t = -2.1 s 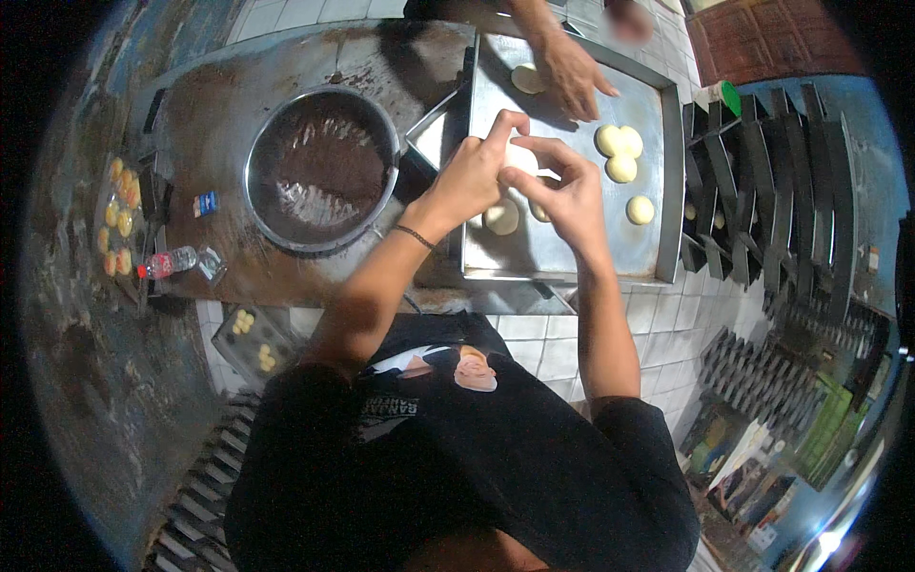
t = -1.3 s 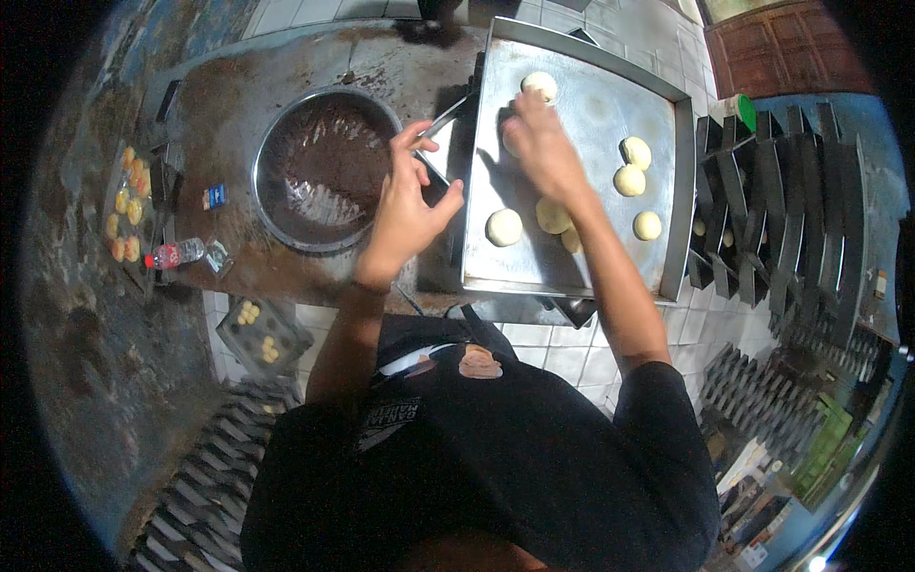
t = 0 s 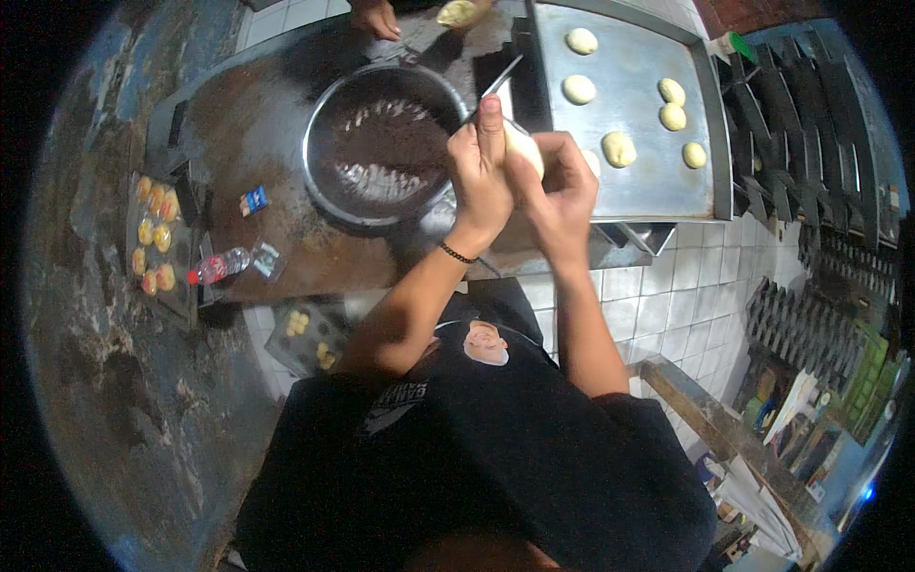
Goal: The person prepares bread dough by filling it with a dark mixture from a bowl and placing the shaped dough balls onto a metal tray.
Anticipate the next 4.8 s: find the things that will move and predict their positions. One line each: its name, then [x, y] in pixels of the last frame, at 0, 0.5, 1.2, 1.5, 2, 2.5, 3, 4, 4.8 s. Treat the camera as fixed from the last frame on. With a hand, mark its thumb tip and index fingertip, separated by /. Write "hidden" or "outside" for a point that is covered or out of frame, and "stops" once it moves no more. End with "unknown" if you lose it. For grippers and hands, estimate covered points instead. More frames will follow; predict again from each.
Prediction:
metal spoon: [489, 267] [489, 267] [440, 235] [389, 180] [381, 170] [339, 209] [350, 210] hidden [485, 261]
pale dough ball: [520, 152] [349, 223] [306, 230] [285, 244] [285, 255] [290, 236] [309, 213] [368, 211] [384, 215]
left hand: [486, 99]/[509, 149] [356, 143]/[392, 155] [331, 242]/[313, 222] [309, 252]/[284, 236] [302, 263]/[277, 253] [320, 235]/[307, 227] [339, 211]/[333, 202] [386, 217]/[397, 203] [400, 198]/[411, 187]
right hand: [508, 158]/[520, 149] [389, 155]/[385, 172] [457, 247]/[452, 237] [404, 177]/[391, 162] [402, 175]/[394, 167] [366, 206]/[351, 206] [408, 248]/[377, 221] [384, 240]/[380, 161] [399, 241]/[381, 181]

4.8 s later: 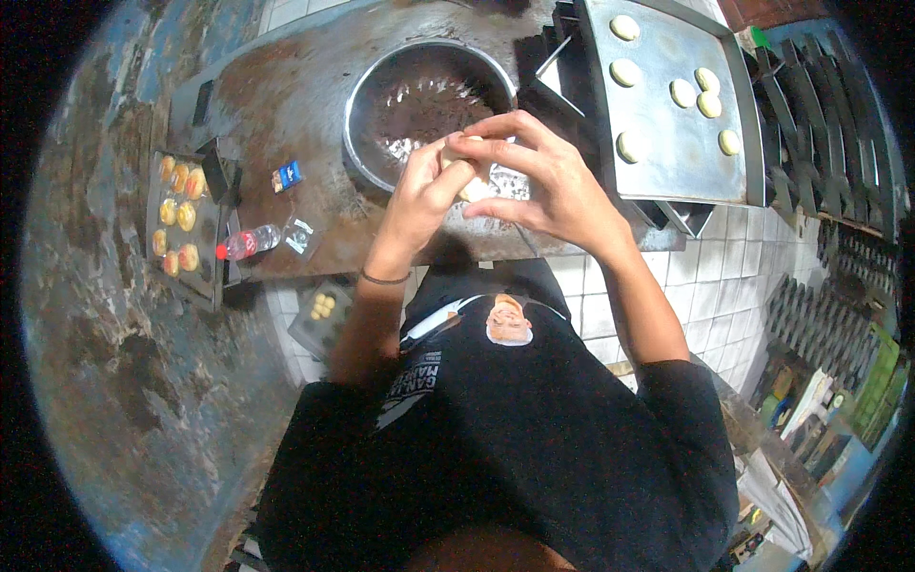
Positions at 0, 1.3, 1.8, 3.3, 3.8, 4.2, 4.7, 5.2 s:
metal spoon: [525, 237] [525, 237] [525, 237] [525, 237] [525, 237] [515, 231] [503, 224] [420, 146]
pale dough ball: [469, 169] [689, 125] [689, 152] stops
pale dough ball: [729, 142] [729, 142] [729, 142] [708, 154] [579, 102] [481, 168] [385, 204] [321, 217]
left hand: [471, 160]/[480, 151] [694, 146]/[700, 103] [670, 160]/[674, 104] [664, 119]/[658, 107] [538, 67]/[568, 102] [476, 157]/[478, 122] [398, 219]/[364, 197] [349, 214]/[326, 199]
right hand: [476, 200]/[464, 136] [702, 167]/[702, 138] [693, 168]/[690, 142] [714, 157]/[709, 148] [562, 97]/[568, 99] [471, 121]/[464, 134] [515, 238]/[516, 227] [437, 149]/[427, 136]

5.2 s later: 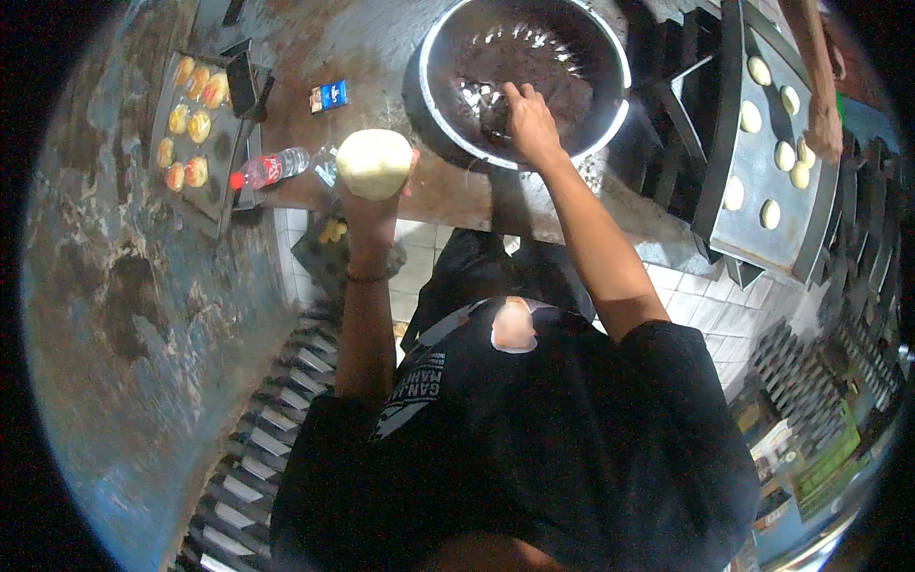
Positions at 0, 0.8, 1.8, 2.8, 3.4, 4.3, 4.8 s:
metal spoon: [502, 100] [467, 119] [580, 213] hidden [580, 216] stops
pale dough ball: [375, 163] [369, 159] [502, 179] [599, 298] [642, 371] [722, 398] hidden
left hand: [414, 170]/[384, 142] [399, 163]/[379, 143] [517, 172]/[510, 155] [544, 175]/[558, 167] [579, 191]/[582, 179] [648, 191]/[644, 158] [793, 302]/[826, 221]
right hand: [518, 107]/[509, 90] [485, 129]/[470, 123] [581, 216]/[587, 206] [549, 243]/[564, 168] [604, 208]/[608, 179] [609, 199]/[608, 174] [763, 279]/[758, 242]

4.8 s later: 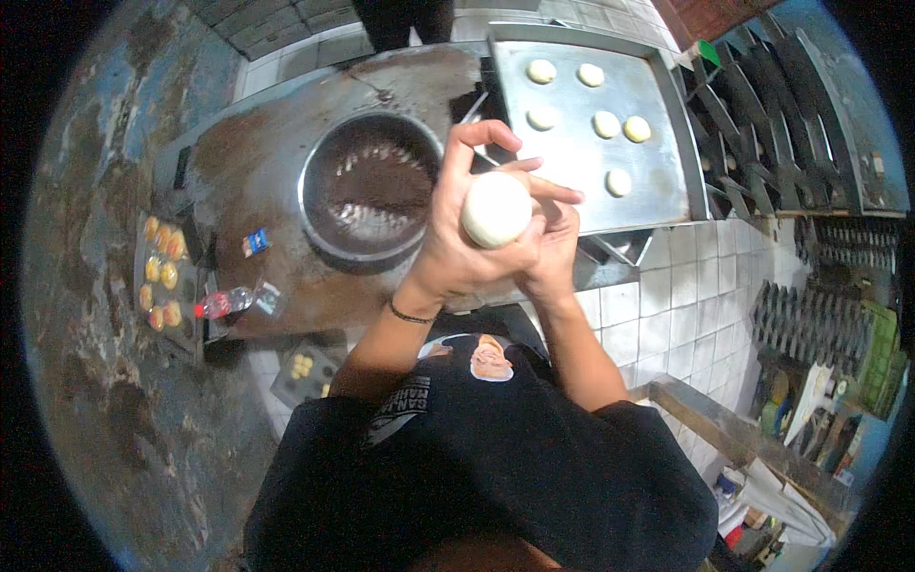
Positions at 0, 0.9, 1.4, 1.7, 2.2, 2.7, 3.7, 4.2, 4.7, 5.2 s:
metal baking tray: [595, 129] [595, 129] [595, 129] [595, 129] [595, 129] [595, 129] [635, 119] [610, 133] [591, 123] [591, 123]
pale dough ball: [496, 209] [674, 178] hidden hidden hidden [656, 174] stops
pale dough ball: hidden hidden hidden hidden hidden hidden hidden [589, 255] [589, 214] [404, 201]
left hand: [538, 216]/[498, 132] [662, 185]/[679, 146] [654, 202]/[663, 178] [652, 204]/[662, 179] [649, 205]/[665, 181] [656, 217]/[665, 189] [669, 180]/[657, 167] [635, 210]/[624, 199] [591, 172]/[589, 207] [378, 161]/[402, 179]
right hand: [499, 222]/[487, 200] [667, 186]/[672, 168] [708, 212]/[712, 200] [706, 230]/[704, 222] [711, 231]/[701, 223] [713, 232]/[702, 225] [569, 169]/[567, 153] [594, 250]/[575, 249] [581, 234]/[586, 213] [408, 161]/[407, 162]

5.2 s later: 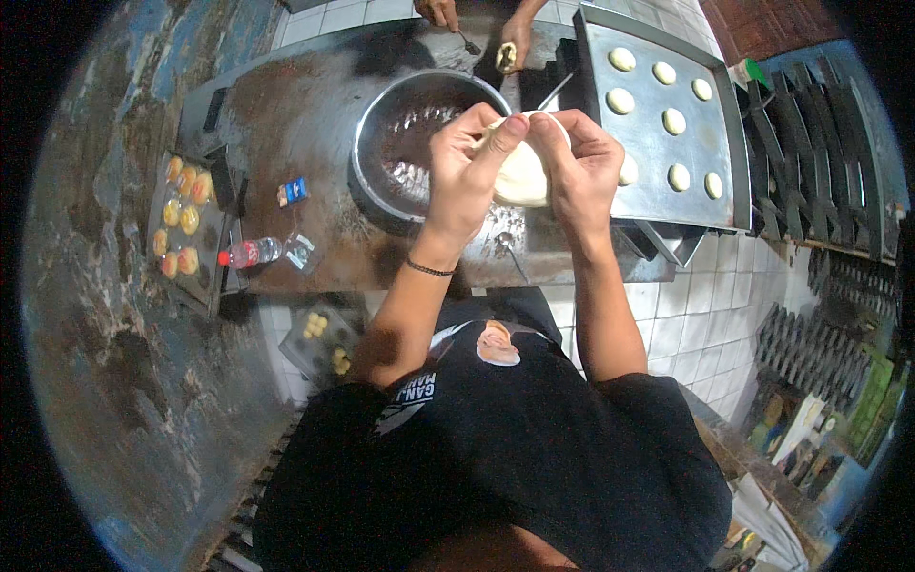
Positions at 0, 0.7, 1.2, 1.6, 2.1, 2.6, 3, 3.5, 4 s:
metal spoon: [513, 256] [509, 252] [409, 171] [404, 178] [415, 173] [395, 183] [368, 196] [501, 254] hidden
pale dough ball: [520, 162] [417, 231] [344, 236] [334, 254] [334, 246] [326, 236] [353, 199] [368, 192] [439, 216]
left hand: [504, 114]/[518, 138] [428, 244]/[415, 217] [362, 246]/[347, 232] [349, 266]/[330, 251] [361, 249]/[339, 239] [351, 240]/[337, 228] [380, 206]/[363, 188] [395, 194]/[390, 185] [452, 239]/[453, 210]
right hand: [533, 122]/[527, 124] [517, 263]/[521, 256] [425, 185]/[418, 165] [409, 184]/[410, 174] [418, 189]/[418, 170] [404, 192]/[393, 187] [419, 224]/[381, 196] [504, 259]/[499, 247] [437, 246]/[439, 190]

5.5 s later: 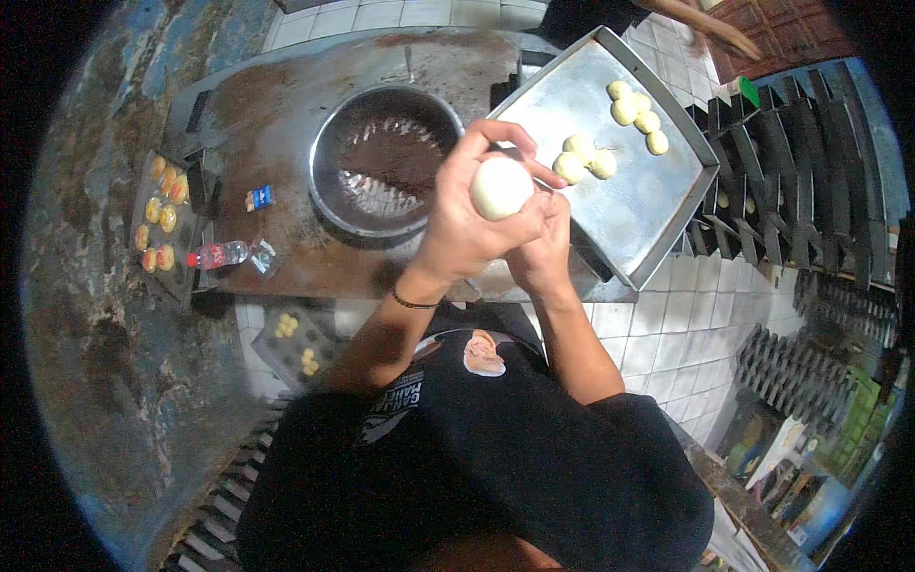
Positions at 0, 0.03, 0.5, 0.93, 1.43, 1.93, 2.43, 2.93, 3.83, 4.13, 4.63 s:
metal spoon: [467, 282] [467, 282] [467, 282] [467, 282] [467, 282] [467, 282] [467, 282] [467, 282] [442, 272] [383, 199] [367, 184]
pale dough ball: [502, 187] [501, 186] [531, 183] [541, 138] [534, 138] stops
pale dough ball: [658, 143] [658, 143] [658, 143] [658, 143] [658, 143] [656, 141] [595, 166] [412, 161] [301, 230] [282, 241] [270, 249]
left hand: [543, 202]/[524, 142] [545, 201]/[522, 132] [542, 185]/[533, 141] [523, 167]/[485, 107] [477, 227]/[445, 188] [511, 206]/[497, 170] [541, 148]/[555, 152] [397, 115]/[438, 140] [325, 244]/[310, 223] [297, 252]/[287, 239] [293, 256]/[278, 244]
right hand: [498, 209]/[488, 190] [503, 214]/[489, 196] [558, 217]/[555, 192] [539, 147]/[540, 125] [531, 133]/[532, 108] [651, 148]/[659, 138] [589, 178]/[589, 167] [440, 140]/[444, 142] [449, 283]/[447, 269] [394, 208]/[390, 186] [374, 197]/[376, 183]

